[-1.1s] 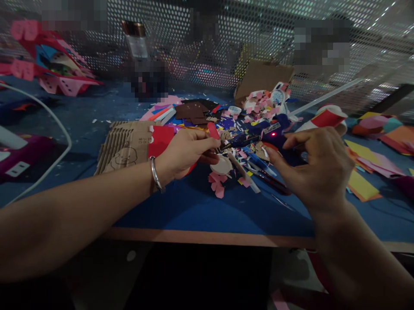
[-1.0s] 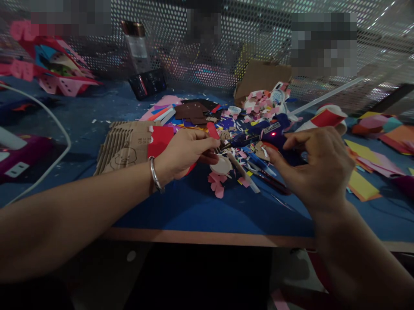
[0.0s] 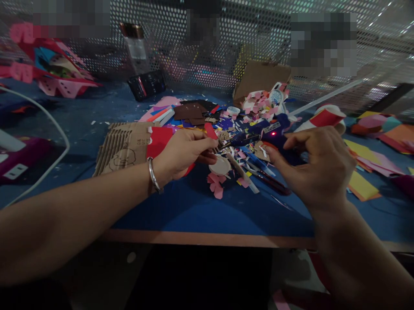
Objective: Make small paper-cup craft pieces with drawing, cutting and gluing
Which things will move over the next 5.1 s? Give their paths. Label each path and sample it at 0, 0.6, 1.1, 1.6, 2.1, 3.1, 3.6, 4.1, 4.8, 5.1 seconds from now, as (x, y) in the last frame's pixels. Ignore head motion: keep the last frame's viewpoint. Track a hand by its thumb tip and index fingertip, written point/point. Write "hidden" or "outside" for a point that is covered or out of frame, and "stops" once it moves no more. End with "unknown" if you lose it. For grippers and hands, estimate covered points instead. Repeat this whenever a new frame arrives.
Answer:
blue hot glue gun: (265, 133) (266, 132) (273, 129) (276, 146) (274, 154) stops
red paper strip with corrugated cardboard piece: (211, 132) (211, 131) (205, 125) (195, 118) (188, 111) (186, 109) (187, 109) (196, 116) (202, 123) (203, 125)
small red paper strip: (190, 170) (190, 170) (190, 170) (190, 170) (190, 170) (186, 169) (181, 171) (215, 135) (212, 141) (213, 147)
left hand: (217, 143)/(215, 149) (217, 142)/(216, 149) (211, 131)/(211, 137) (205, 123)/(203, 129) (197, 117)/(196, 122) (194, 116)/(194, 119) (195, 117)/(195, 120) (201, 126)/(204, 129) (208, 133)/(211, 136) (208, 136)/(213, 140)
right hand: (269, 147)/(285, 153) (270, 147)/(285, 153) (275, 143)/(292, 146) (279, 153)/(293, 151) (206, 166)/(209, 163) (189, 167)/(197, 160) (189, 169)/(181, 167) (211, 142)/(221, 125) (207, 144)/(220, 129) (205, 148)/(217, 131)

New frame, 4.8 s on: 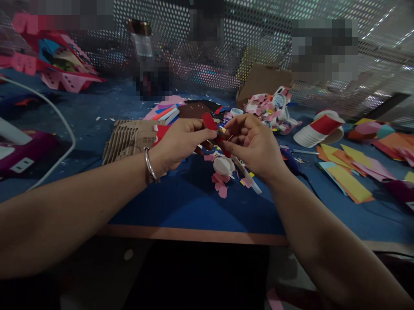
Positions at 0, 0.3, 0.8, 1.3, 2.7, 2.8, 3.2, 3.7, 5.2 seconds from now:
red paper strip with corrugated cardboard piece: (210, 123) (211, 126) (213, 129) (213, 129) (217, 125) (215, 126) (213, 124) (222, 114) (218, 118)
small red paper strip: (221, 142) (222, 147) (221, 142) (224, 146) (233, 148) (234, 149) (226, 143) (234, 131) (230, 134)
left hand: (215, 134)/(219, 137) (215, 137)/(221, 140) (218, 139)/(222, 143) (221, 142)/(224, 145) (227, 147)/(227, 141) (227, 147)/(225, 141) (220, 141)/(220, 139) (220, 149)/(223, 137) unknown
right hand: (215, 145)/(227, 130) (213, 148)/(225, 132) (215, 148)/(226, 132) (215, 149)/(228, 133) (222, 143)/(233, 131) (220, 145)/(231, 132) (217, 153)/(227, 136) (227, 139)/(235, 129) (223, 141)/(236, 130)

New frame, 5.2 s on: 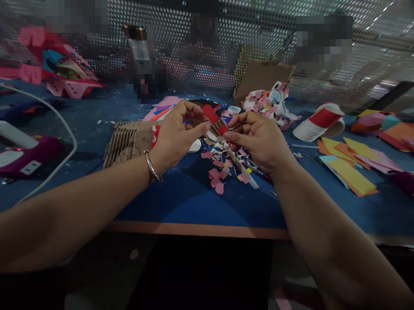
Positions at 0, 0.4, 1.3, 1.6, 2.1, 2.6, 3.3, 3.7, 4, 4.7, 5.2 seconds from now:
red paper strip with corrugated cardboard piece: (212, 115) (214, 114) (208, 123) (204, 120) (200, 120) (205, 113) (205, 110) (209, 108) stops
white paper cup bottom: hidden (219, 130) (222, 130) (217, 130) (214, 130) (216, 127) (217, 125) (219, 124) stops
right hand: (217, 138)/(230, 127) (216, 136)/(230, 125) (213, 142)/(226, 134) (212, 141)/(225, 134) (213, 143)/(223, 132) (212, 140)/(224, 130) (214, 139)/(223, 128) (215, 139)/(225, 126) (216, 139)/(224, 126) (215, 139)/(224, 129) (214, 140)/(221, 131)

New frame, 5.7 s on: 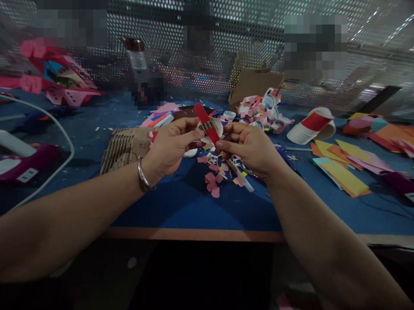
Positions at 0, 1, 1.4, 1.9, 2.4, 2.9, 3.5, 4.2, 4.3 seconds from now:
red paper strip with corrugated cardboard piece: (202, 115) (207, 106) (209, 105) (193, 149) (191, 156) (190, 157) (195, 154) (198, 138) (198, 135)
small red paper strip: (214, 136) (219, 129) (224, 124) (214, 150) (211, 155) (212, 160) (217, 161) (220, 152) (219, 150)
white paper cup bottom: (210, 130) (204, 123) (203, 122) (198, 151) (200, 158) (200, 158) (204, 158) (208, 142) (208, 139)
left hand: (207, 133)/(205, 124) (219, 133)/(201, 111) (199, 117)/(200, 114) (204, 136)/(203, 138) (208, 144)/(207, 147) (208, 143)/(209, 147) (215, 144)/(212, 145) (207, 148)/(208, 131) (207, 145)/(207, 128)
right hand: (207, 147)/(215, 137) (214, 139)/(224, 137) (223, 131)/(230, 130) (217, 152)/(220, 153) (208, 158)/(219, 157) (206, 158)/(218, 162) (202, 157)/(211, 159) (205, 149)/(213, 149) (206, 149)/(213, 146)

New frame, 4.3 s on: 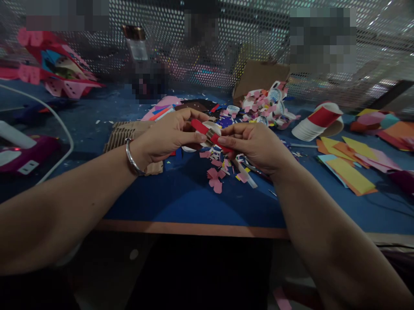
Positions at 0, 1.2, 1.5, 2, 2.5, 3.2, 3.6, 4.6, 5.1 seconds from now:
red paper strip with corrugated cardboard piece: (201, 128) (205, 119) (202, 122) (201, 122) (172, 99) (168, 98) (167, 96) (179, 106) (191, 112)
small red paper strip: (223, 145) (222, 141) (217, 139) (217, 141) (196, 111) (192, 107) (192, 105) (198, 116) hidden
white paper cup bottom: (211, 133) (214, 127) (214, 129) (214, 128) (184, 101) (180, 98) (180, 96) (191, 107) (202, 113)
small white round cap: (189, 148) (189, 148) (189, 148) (189, 148) (189, 148) (186, 148) (197, 146) (204, 126) (205, 124)
left hand: (211, 139)/(210, 121) (217, 133)/(212, 123) (212, 133)/(211, 126) (214, 137)/(213, 124) (183, 107)/(180, 103) (179, 104)/(176, 97) (181, 104)/(177, 95) (194, 114)/(187, 101) (201, 124)/(201, 110)
right hand: (209, 143)/(216, 140) (211, 142)/(218, 133) (208, 145)/(217, 134) (206, 143)/(215, 137) (209, 145)/(210, 144) (197, 154)/(195, 156) (208, 139)/(211, 146) (205, 133)/(212, 118) (206, 132)/(211, 117)

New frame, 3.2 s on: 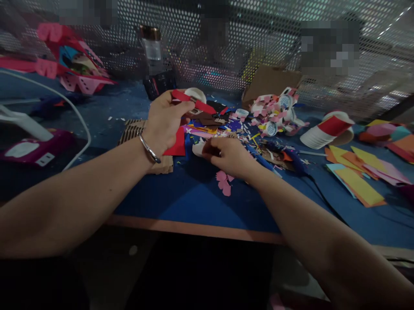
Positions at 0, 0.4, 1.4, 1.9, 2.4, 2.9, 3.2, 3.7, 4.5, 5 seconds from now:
red paper strip with corrugated cardboard piece: (183, 97) (183, 95) (194, 106) (206, 113) (208, 117) (210, 119) (212, 125) (213, 128) (217, 128) (209, 119)
small red paper strip: (206, 108) (206, 105) (212, 117) hidden hidden hidden hidden hidden hidden hidden
white paper cup bottom: (195, 98) (195, 97) (206, 108) (217, 114) hidden hidden hidden hidden hidden (222, 131)
small white round cap: (199, 148) (211, 148) (225, 129) (228, 126) (227, 128) (227, 130) (227, 135) (226, 139) (224, 139) hidden
left hand: (193, 105)/(192, 97) (195, 104)/(192, 95) (208, 115)/(203, 102) (214, 125)/(216, 112) (215, 132)/(219, 118) (221, 135)/(223, 125) (221, 139)/(224, 131) (218, 143)/(220, 137) (223, 137)/(220, 138) (218, 128)/(217, 127)
right hand: (206, 155)/(204, 156) (218, 140)/(221, 147) (219, 135)/(226, 120) (221, 134)/(226, 119) (221, 136)/(226, 120) (221, 138)/(226, 124) (220, 140)/(225, 129) (216, 142)/(222, 135) (215, 145)/(221, 137) (228, 130)/(233, 126)

